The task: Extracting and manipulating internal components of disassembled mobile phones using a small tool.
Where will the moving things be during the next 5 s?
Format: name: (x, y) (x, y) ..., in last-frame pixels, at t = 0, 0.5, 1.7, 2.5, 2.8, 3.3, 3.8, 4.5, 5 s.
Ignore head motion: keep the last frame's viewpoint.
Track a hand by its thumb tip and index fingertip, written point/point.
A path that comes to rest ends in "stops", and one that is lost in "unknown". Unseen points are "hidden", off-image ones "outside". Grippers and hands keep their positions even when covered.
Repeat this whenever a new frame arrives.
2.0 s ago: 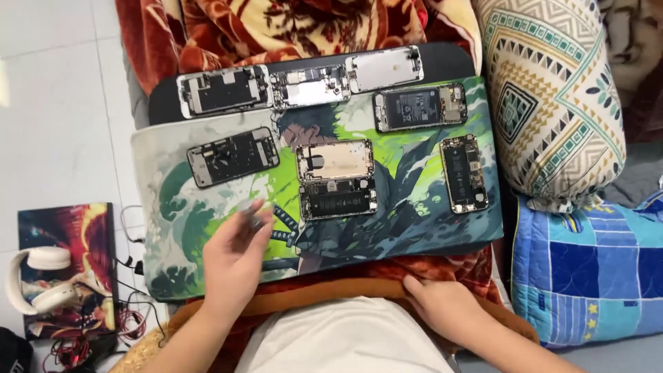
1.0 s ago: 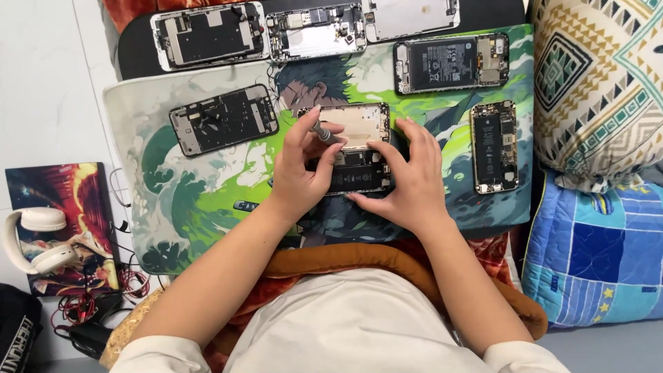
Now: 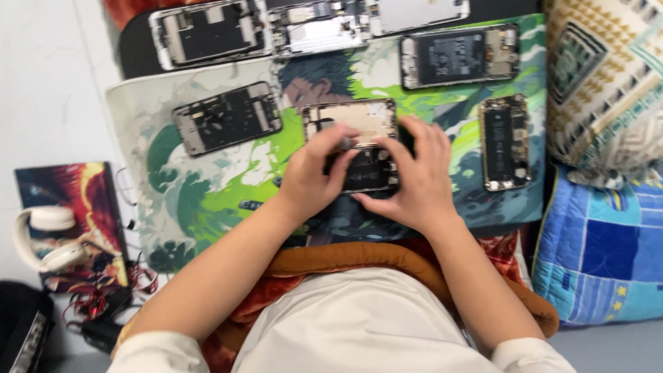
small grey precision screwdriver: (345, 144) (347, 170) hidden hidden hidden (332, 141) (331, 136) hidden hidden
left hand: (354, 150)/(347, 122) (347, 172)/(366, 145) (356, 162)/(382, 156) (339, 166)/(363, 145) (347, 166)/(371, 145) (341, 146)/(334, 122) (341, 143)/(325, 117) (380, 163)/(382, 141) (379, 161)/(393, 142)
right hand: (354, 193)/(375, 139) (287, 329)/(269, 300) (367, 196)/(376, 139) (363, 188)/(376, 141) (363, 188)/(375, 140) (362, 190)/(380, 135) (349, 138)/(353, 137) (377, 202)/(388, 150) (375, 199)/(389, 149)

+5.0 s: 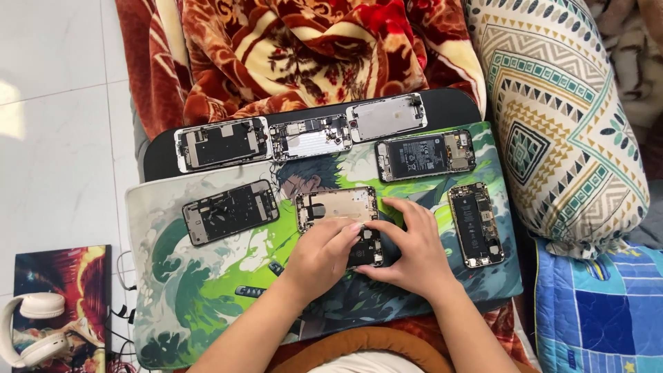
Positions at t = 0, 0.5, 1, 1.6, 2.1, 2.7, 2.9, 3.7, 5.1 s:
small grey precision screwdriver: hidden hidden hidden hidden (322, 212) (292, 192) (291, 193) hidden (349, 229)
left hand: (358, 234)/(366, 218) (353, 232)/(360, 213) (355, 245)/(373, 229) (343, 229)/(358, 216) (327, 218)/(313, 195) (299, 197)/(270, 176) (296, 197)/(267, 176) (355, 233)/(357, 218) (350, 234)/(347, 223)
right hand: (360, 267)/(367, 224) (360, 267)/(367, 224) (361, 263)/(367, 223) (355, 254)/(361, 215) (353, 235)/(358, 215) (337, 205)/(338, 206) (357, 218)/(360, 211) (359, 257)/(370, 218) (358, 251)/(367, 218)

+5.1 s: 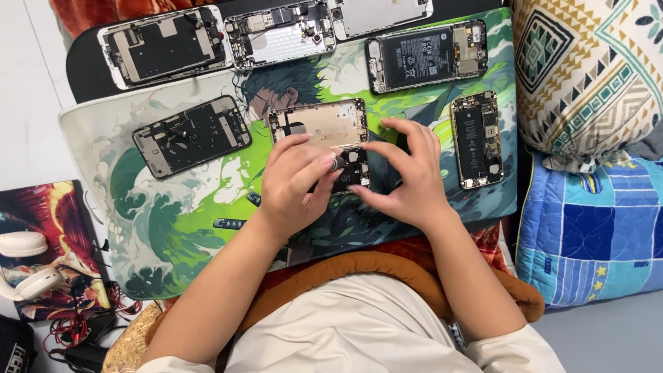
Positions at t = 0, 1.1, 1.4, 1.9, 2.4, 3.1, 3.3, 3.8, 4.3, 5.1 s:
small grey precision screwdriver: (338, 163) (314, 164) hidden hidden hidden hidden hidden hidden hidden (308, 170)
left hand: (339, 169)/(335, 156) (328, 166)/(312, 151) (350, 173)/(359, 162) (350, 170)/(359, 155) (350, 170)/(359, 155) (337, 189)/(371, 172) (336, 193)/(369, 172) (346, 198)/(378, 184) (350, 186)/(367, 174) (318, 178)/(294, 162)
right hand: (350, 184)/(360, 145) (349, 193)/(358, 141) (346, 187)/(355, 139) (350, 186)/(355, 137) (349, 187)/(356, 138) (351, 180)/(354, 138) (350, 180)/(355, 139) (351, 178)/(354, 139) (351, 182)/(353, 140) (352, 155)/(349, 157)

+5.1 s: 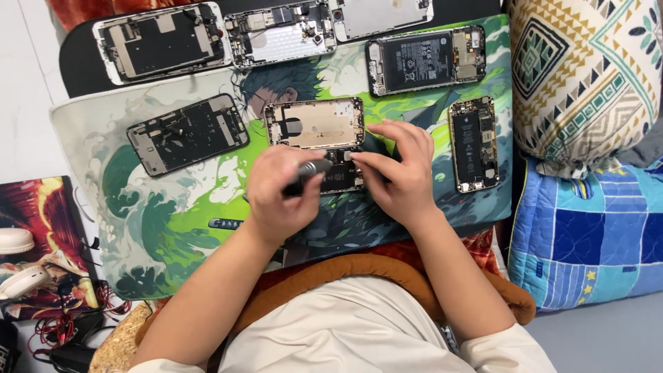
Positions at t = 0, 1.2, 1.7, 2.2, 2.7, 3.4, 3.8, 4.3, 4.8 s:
small grey precision screwdriver: (313, 168) hidden hidden hidden hidden (321, 166) (269, 140) (252, 126) (335, 166)
left hand: (323, 176)/(300, 159) (359, 189)/(365, 175) (357, 188)/(368, 175) (348, 209)/(383, 202) (351, 191)/(355, 178) (325, 172)/(306, 148) (285, 147)/(247, 118) (259, 132)/(213, 109) (343, 171)/(335, 153)
right hand: (355, 155)/(352, 157) (350, 187)/(372, 160) (353, 186)/(371, 160) (352, 185)/(372, 161) (349, 188)/(373, 159) (349, 178)/(354, 171) (348, 156)/(350, 156) (324, 129)/(333, 131) (339, 197)/(364, 152)

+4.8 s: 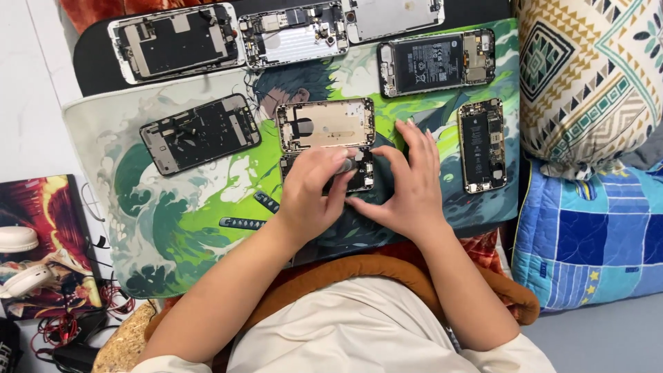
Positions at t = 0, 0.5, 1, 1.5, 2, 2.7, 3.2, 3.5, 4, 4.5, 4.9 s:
small grey precision screwdriver: (347, 165) (363, 160) (369, 167) (375, 175) (362, 170) (286, 141) (278, 133) (291, 138) (359, 169) hidden hidden
left hand: (354, 170)/(348, 152) (367, 165)/(368, 144) (377, 181)/(396, 164) (383, 197)/(386, 179) (364, 175)/(362, 160) (293, 149)/(250, 130) (288, 140)/(242, 118) (299, 146)/(263, 122) (363, 174)/(363, 154) (369, 176)/(372, 159) (376, 185)/(383, 170)
right hand: (348, 196)/(374, 152) (353, 192)/(379, 160) (359, 188)/(382, 156) (364, 184)/(381, 160) (356, 186)/(384, 162) (345, 148)/(353, 149) (342, 135)/(346, 136) (361, 141)/(364, 144) (352, 190)/(384, 167) (353, 187)/(383, 167) (356, 185)/(383, 166)

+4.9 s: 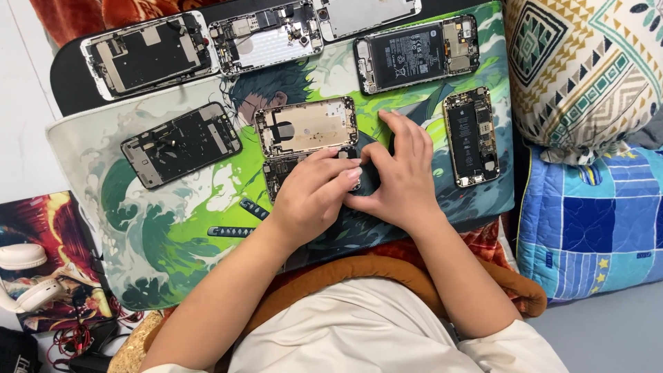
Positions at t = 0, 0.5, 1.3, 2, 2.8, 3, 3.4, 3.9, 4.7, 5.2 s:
small grey precision screwdriver: hidden hidden hidden (338, 175) (243, 134) (286, 148) (349, 167) (343, 158) hidden hidden
left hand: (360, 182)/(362, 167) (352, 195)/(379, 191) (363, 185)/(372, 178) (346, 177)/(325, 162) (261, 144)/(202, 121) (304, 157)/(262, 128) (356, 176)/(350, 151) (343, 165)/(343, 146) (353, 168)/(358, 146) (345, 187)/(376, 159)
right hand: (345, 183)/(369, 161) (352, 177)/(371, 161) (350, 183)/(370, 160) (349, 168)/(354, 168) (334, 183)/(344, 139) (340, 200)/(351, 135) (344, 193)/(354, 142) (345, 193)/(370, 159) (347, 193)/(370, 158) (349, 187)/(365, 147)

